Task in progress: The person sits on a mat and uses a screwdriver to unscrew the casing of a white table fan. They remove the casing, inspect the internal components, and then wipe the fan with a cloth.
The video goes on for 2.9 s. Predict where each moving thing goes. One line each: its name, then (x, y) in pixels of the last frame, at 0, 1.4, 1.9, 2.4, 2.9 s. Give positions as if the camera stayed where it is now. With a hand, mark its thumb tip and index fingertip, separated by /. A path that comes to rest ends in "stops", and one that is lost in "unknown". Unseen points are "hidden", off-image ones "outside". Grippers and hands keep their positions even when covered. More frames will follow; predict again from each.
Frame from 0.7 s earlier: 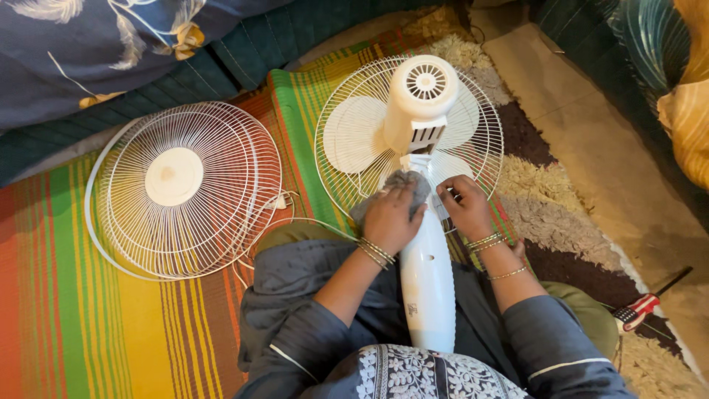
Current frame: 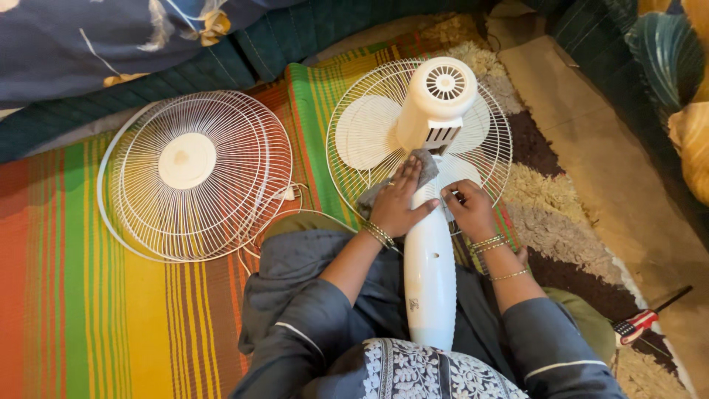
grey cloth: (407, 177) (407, 243) (403, 215) (396, 234) (395, 238)
left hand: (437, 203)/(416, 161) (424, 277)/(417, 271) (429, 250)/(416, 236) (427, 290)/(405, 263) (429, 289)/(409, 278)
right hand: (444, 194)/(448, 193) (445, 176)/(445, 174) (427, 183)/(439, 168) (427, 194)/(437, 174) (427, 199)/(436, 178)

